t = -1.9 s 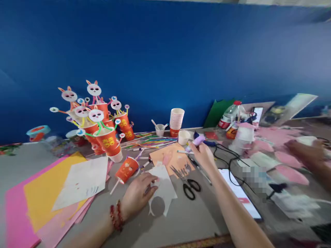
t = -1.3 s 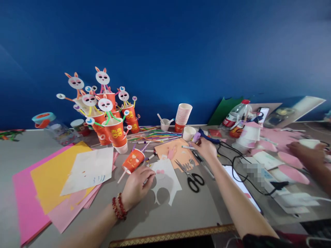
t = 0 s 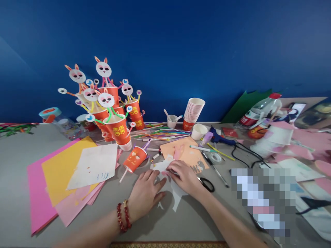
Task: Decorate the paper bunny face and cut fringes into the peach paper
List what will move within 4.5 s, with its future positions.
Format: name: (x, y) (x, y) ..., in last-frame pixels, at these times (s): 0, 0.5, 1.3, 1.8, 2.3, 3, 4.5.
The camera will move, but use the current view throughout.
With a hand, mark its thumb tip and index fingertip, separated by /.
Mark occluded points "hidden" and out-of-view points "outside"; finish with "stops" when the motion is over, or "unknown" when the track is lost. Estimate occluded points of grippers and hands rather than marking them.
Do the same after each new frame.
left hand: (164, 192)/(167, 179) (166, 195)/(168, 181) (167, 196)/(168, 183) stops

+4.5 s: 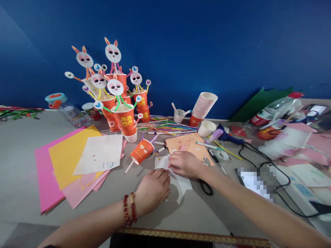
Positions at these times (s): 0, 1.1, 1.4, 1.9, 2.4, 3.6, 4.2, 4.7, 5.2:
glue stick: (215, 136) (215, 136) (215, 136) (218, 134) hidden (205, 152) (205, 150) (208, 146) (206, 148)
purple glue stick cap: (218, 134) (218, 134) (218, 134) (222, 132) hidden (198, 149) (198, 148) (200, 144) (198, 146)
left hand: (170, 191)/(170, 179) (167, 170)/(167, 174) (166, 171)/(165, 176) stops
right hand: (170, 166)/(172, 167) (172, 168)/(172, 171) (182, 162)/(182, 164) (216, 134)/(218, 133) unknown

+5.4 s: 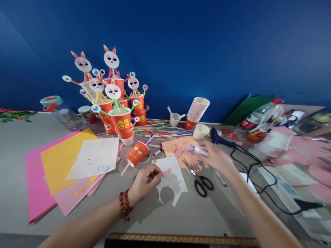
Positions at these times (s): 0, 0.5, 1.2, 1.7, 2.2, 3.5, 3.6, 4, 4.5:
glue stick: (200, 150) (196, 152) (169, 174) (173, 172) (173, 172) (174, 171) stops
purple glue stick cap: (190, 148) (195, 152) (204, 157) stops
small pink paper circle: (164, 174) (164, 172) (162, 171) (167, 170) (167, 169) (168, 169) stops
left hand: (161, 173)/(162, 176) (160, 172)/(161, 176) (158, 172)/(162, 172) (158, 180)/(167, 169) (159, 179)/(168, 169) (160, 183)/(170, 169) stops
right hand: (199, 153)/(201, 148) (194, 153)/(197, 149) (170, 178)/(168, 172) (172, 178)/(170, 172) (172, 178)/(171, 170) (174, 177)/(172, 169) stops

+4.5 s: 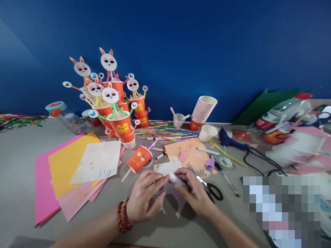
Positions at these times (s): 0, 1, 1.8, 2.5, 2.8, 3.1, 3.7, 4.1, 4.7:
glue stick: (176, 180) (176, 180) (174, 180) (172, 181) (173, 181) (177, 178) (173, 182) (177, 179) (179, 186)
left hand: (161, 193)/(171, 177) (161, 194)/(171, 178) (161, 182)/(168, 177) (160, 179)/(166, 178) (160, 180)/(165, 181) (160, 179)/(165, 176) (160, 179)/(165, 178) (159, 178)/(164, 179) (164, 178)/(166, 178)
right hand: (177, 185)/(175, 176) (176, 185)/(175, 176) (175, 182)/(174, 177) (174, 183)/(172, 178) (175, 181)/(174, 177) (178, 178)/(177, 173) (174, 182)/(173, 177) (178, 177)/(176, 171) (177, 190)/(177, 189)

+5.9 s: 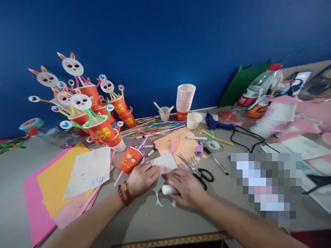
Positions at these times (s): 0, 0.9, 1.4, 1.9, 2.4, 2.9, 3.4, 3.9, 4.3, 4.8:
glue stick: (169, 189) (169, 189) (169, 189) (170, 189) (169, 189) (170, 190) (174, 190) (201, 205) (200, 175) (187, 170)
purple glue stick cap: (200, 149) (200, 149) (200, 149) (200, 149) (200, 149) (200, 149) (200, 149) (200, 150) (192, 142) (183, 158)
left hand: (157, 172)/(160, 170) (157, 173)/(160, 170) (157, 173)/(161, 170) (152, 178)/(162, 170) (156, 179)/(162, 170) (159, 178)/(165, 168) (156, 175)/(161, 166) (195, 150)/(197, 148) (198, 145)/(197, 140) (189, 164)/(189, 152)
right hand: (170, 192)/(166, 187) (170, 192)/(166, 186) (170, 191)/(166, 186) (171, 191)/(166, 185) (171, 191)/(166, 186) (171, 191)/(166, 185) (170, 193)/(166, 185) (196, 214)/(180, 186) (187, 175)/(187, 176) (179, 172)/(182, 174)

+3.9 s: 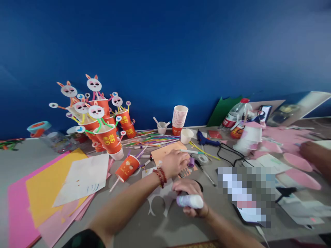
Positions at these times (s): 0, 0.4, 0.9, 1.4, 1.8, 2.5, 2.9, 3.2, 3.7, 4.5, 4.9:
glue stick: (190, 201) (192, 180) (181, 178) (182, 182) (181, 185) (194, 141) (193, 141) stops
purple glue stick cap: (191, 162) (186, 154) (178, 166) (181, 174) (180, 179) (196, 138) (195, 138) stops
white marker with black band: (147, 163) (147, 163) (147, 163) (147, 163) (147, 163) (147, 163) (147, 163) (147, 163) (147, 163) (146, 156) (165, 150)
left hand: (187, 161)/(189, 159) (190, 156)/(189, 153) (181, 169)/(182, 160) (180, 178)/(182, 167) (178, 183)/(182, 171) (149, 184)/(153, 182) (151, 200)/(158, 190) (154, 206)/(160, 196) (157, 213)/(161, 196) (159, 212)/(162, 194) (154, 201)/(159, 189)
right hand: (186, 212)/(174, 191) (179, 181)/(180, 183) (172, 180)/(175, 182) (172, 185)/(175, 187) (172, 186)/(174, 188) (189, 142)/(195, 146) (191, 144)/(196, 145) (195, 154)/(197, 152) (201, 169)/(200, 163) (150, 156)/(148, 157) (164, 157)/(162, 154)

